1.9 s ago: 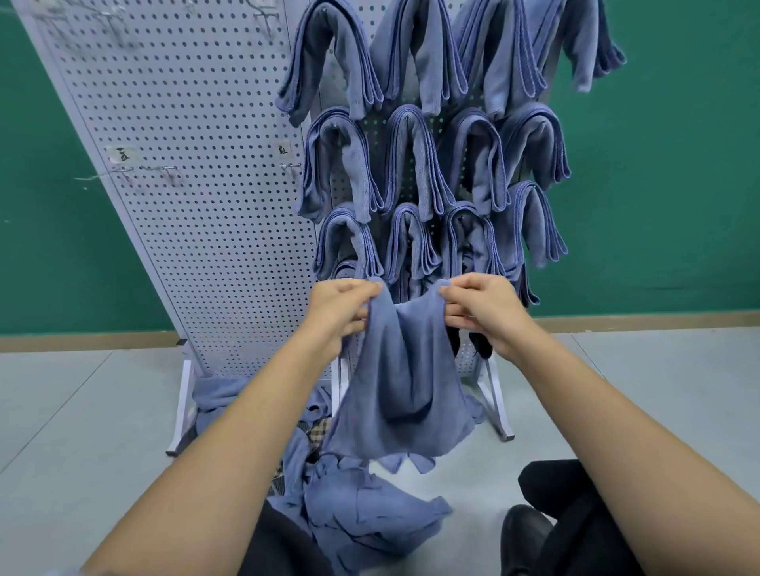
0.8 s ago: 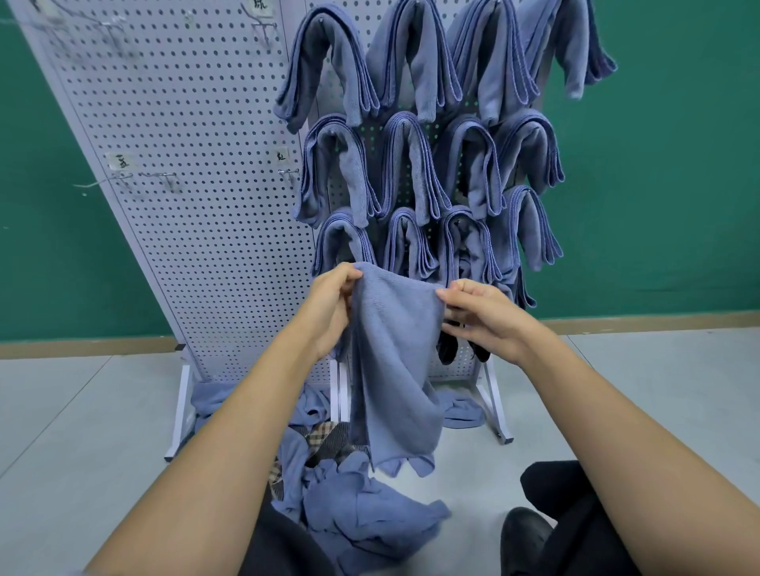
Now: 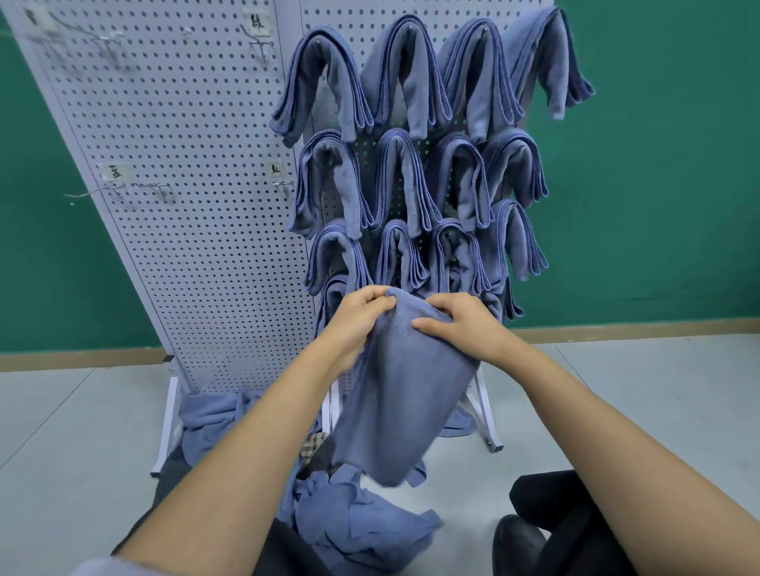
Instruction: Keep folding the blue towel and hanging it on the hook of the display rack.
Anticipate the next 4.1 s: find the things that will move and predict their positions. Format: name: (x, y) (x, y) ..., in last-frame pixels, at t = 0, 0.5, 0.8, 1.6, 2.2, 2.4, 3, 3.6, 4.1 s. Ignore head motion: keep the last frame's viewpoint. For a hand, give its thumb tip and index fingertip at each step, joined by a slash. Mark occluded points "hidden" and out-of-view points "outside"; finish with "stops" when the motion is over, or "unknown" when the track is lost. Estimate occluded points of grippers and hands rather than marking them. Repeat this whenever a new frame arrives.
blue towel: (401, 382) (438, 268) (442, 258) (409, 273) (404, 246) (407, 237) (458, 236) (490, 167) (552, 85)
left hand: (394, 299)/(404, 296) (409, 325)/(404, 345) (370, 303)/(380, 309) (302, 259)/(316, 261) (270, 225)/(288, 240) (319, 230)/(288, 234) (394, 225)/(394, 224) (420, 166)/(428, 147) (522, 76)/(524, 65)
right hand: (411, 322)/(424, 328) (437, 176)/(462, 198) (503, 169)/(502, 189) (496, 256)/(496, 268) (516, 232)/(509, 238) (492, 215)/(515, 223) (460, 152)/(467, 143) (535, 179)/(531, 172) (558, 114)/(548, 91)

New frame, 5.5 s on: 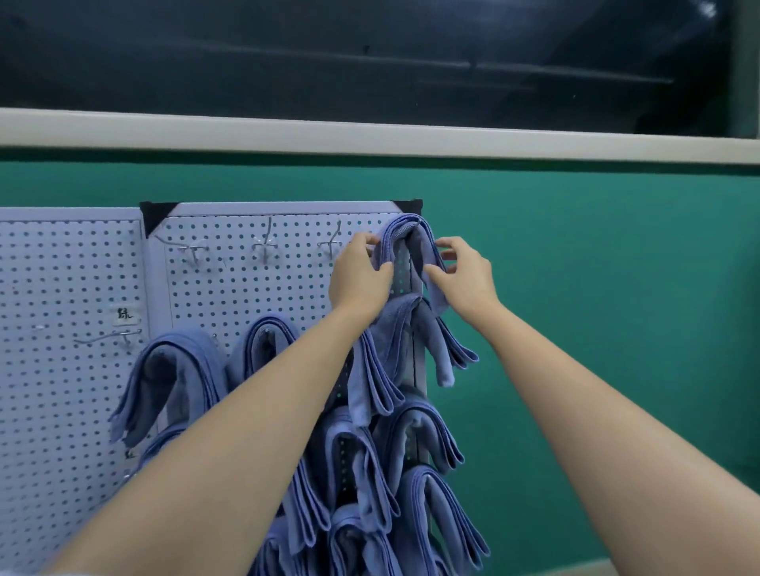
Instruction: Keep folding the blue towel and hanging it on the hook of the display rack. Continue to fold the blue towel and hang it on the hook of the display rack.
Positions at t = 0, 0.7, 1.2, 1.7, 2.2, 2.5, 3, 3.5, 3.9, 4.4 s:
blue towel: (408, 243) outside stops
left hand: (386, 258)/(379, 241) outside outside outside outside outside outside outside outside outside
right hand: (428, 264)/(434, 245) outside outside outside outside outside outside outside outside outside

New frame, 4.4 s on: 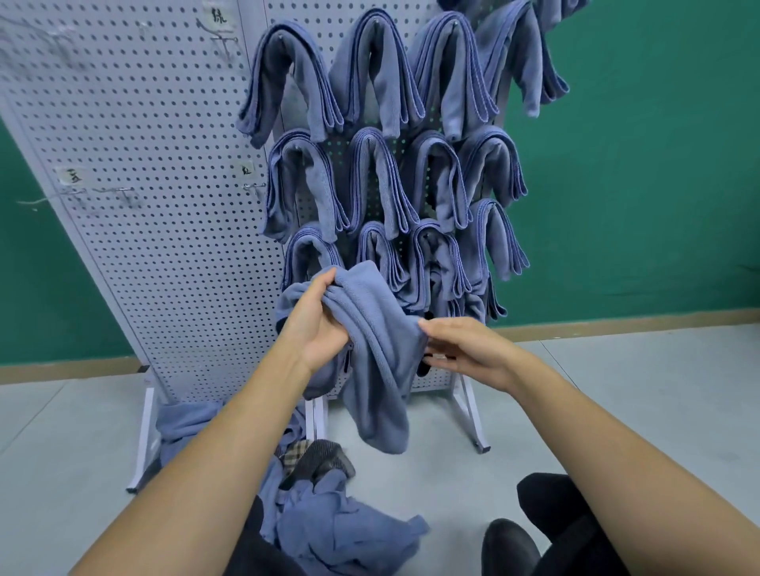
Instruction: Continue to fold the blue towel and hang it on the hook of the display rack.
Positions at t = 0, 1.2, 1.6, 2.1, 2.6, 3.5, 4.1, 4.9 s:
blue towel: (368, 347) (392, 370) (393, 378) (389, 348) (391, 389) (380, 356) (400, 362) (441, 302)
left hand: (341, 269)/(361, 274) (295, 310)/(297, 314) (307, 328)/(308, 305) (291, 301)/(291, 304) (341, 306)/(343, 306) (367, 287)/(367, 292) (372, 294)/(377, 295) (399, 349)/(395, 358)
right hand: (415, 324)/(406, 335) (491, 300)/(496, 293) (482, 316)/(479, 294) (494, 294)/(485, 292) (439, 299)/(439, 299) (407, 328)/(414, 303) (429, 307)/(437, 288) (417, 217)/(453, 238)

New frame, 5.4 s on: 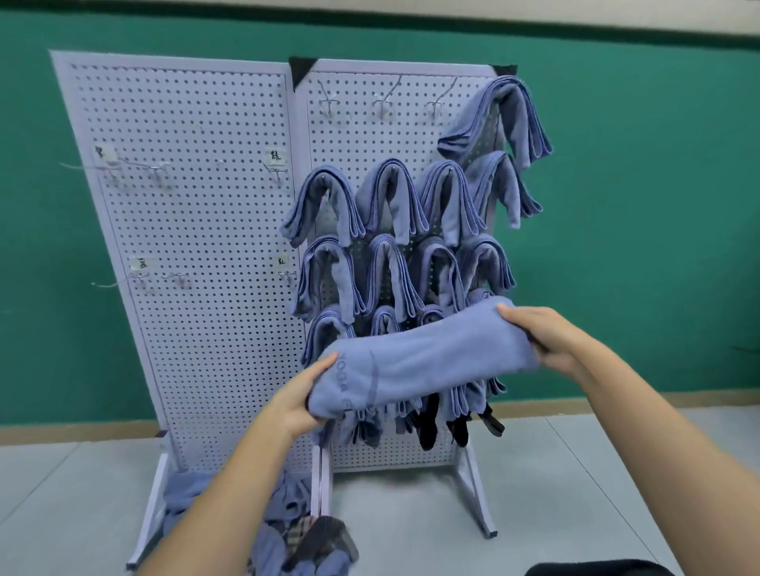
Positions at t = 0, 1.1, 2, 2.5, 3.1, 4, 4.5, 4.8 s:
blue towel: (422, 359) (369, 296) (441, 296) (443, 232) (441, 256) (480, 56) (459, 85) (451, 91)
left hand: (346, 362)/(356, 369) (254, 284)/(278, 282) (378, 298)/(372, 286) (383, 287)/(389, 257) (406, 234)/(400, 223) (448, 54)/(456, 37) (431, 82)/(435, 72) (433, 121)/(422, 98)
right hand: (497, 309)/(490, 321) (479, 293)/(462, 287) (443, 218)/(444, 211) (492, 203)/(484, 200) (446, 255)/(445, 239) (496, 57)/(485, 43) (471, 93)/(460, 81) (453, 130)/(472, 114)

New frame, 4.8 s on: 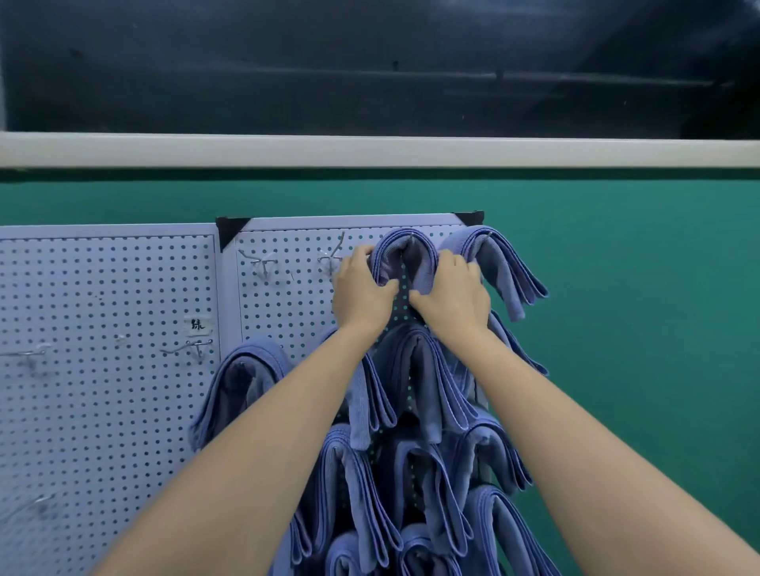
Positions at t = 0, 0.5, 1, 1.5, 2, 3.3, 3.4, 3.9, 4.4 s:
blue towel: (404, 255) (405, 267) (368, 426) stops
left hand: (392, 277)/(377, 253) (384, 298)/(374, 282) outside outside outside outside outside outside outside
right hand: (418, 288)/(439, 268) (427, 305)/(436, 278) outside outside outside outside outside outside outside

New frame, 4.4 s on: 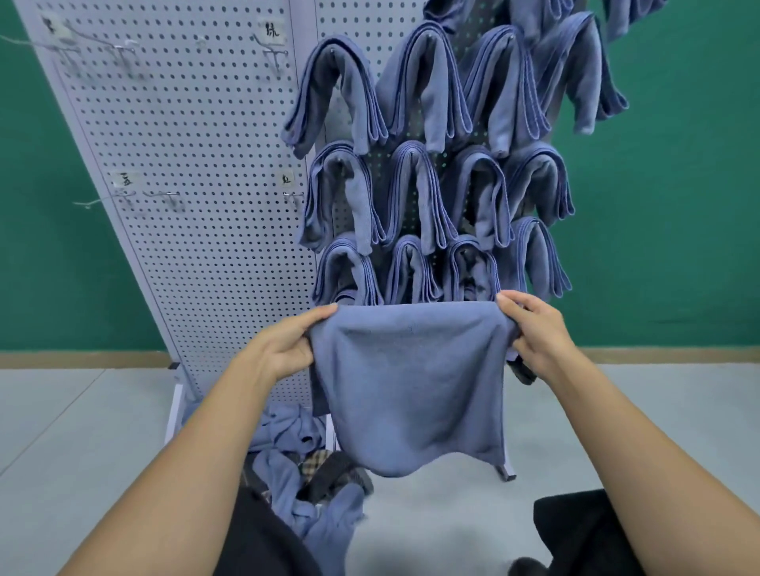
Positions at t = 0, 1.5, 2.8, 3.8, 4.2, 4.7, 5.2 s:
blue towel: (412, 382) (442, 431) (449, 427) (453, 398) (471, 391) (561, 238) (492, 226)
left hand: (340, 311)/(346, 313) (325, 349)/(336, 340) (424, 316)/(421, 319) (385, 315)/(395, 314) (413, 296)/(424, 295) (419, 319)/(423, 352) (341, 252)/(350, 258)
right hand: (495, 298)/(493, 297) (514, 351)/(502, 334) (433, 327)/(415, 323) (456, 332)/(466, 312) (441, 319)/(460, 328) (463, 157)/(479, 184) (549, 215)/(540, 232)

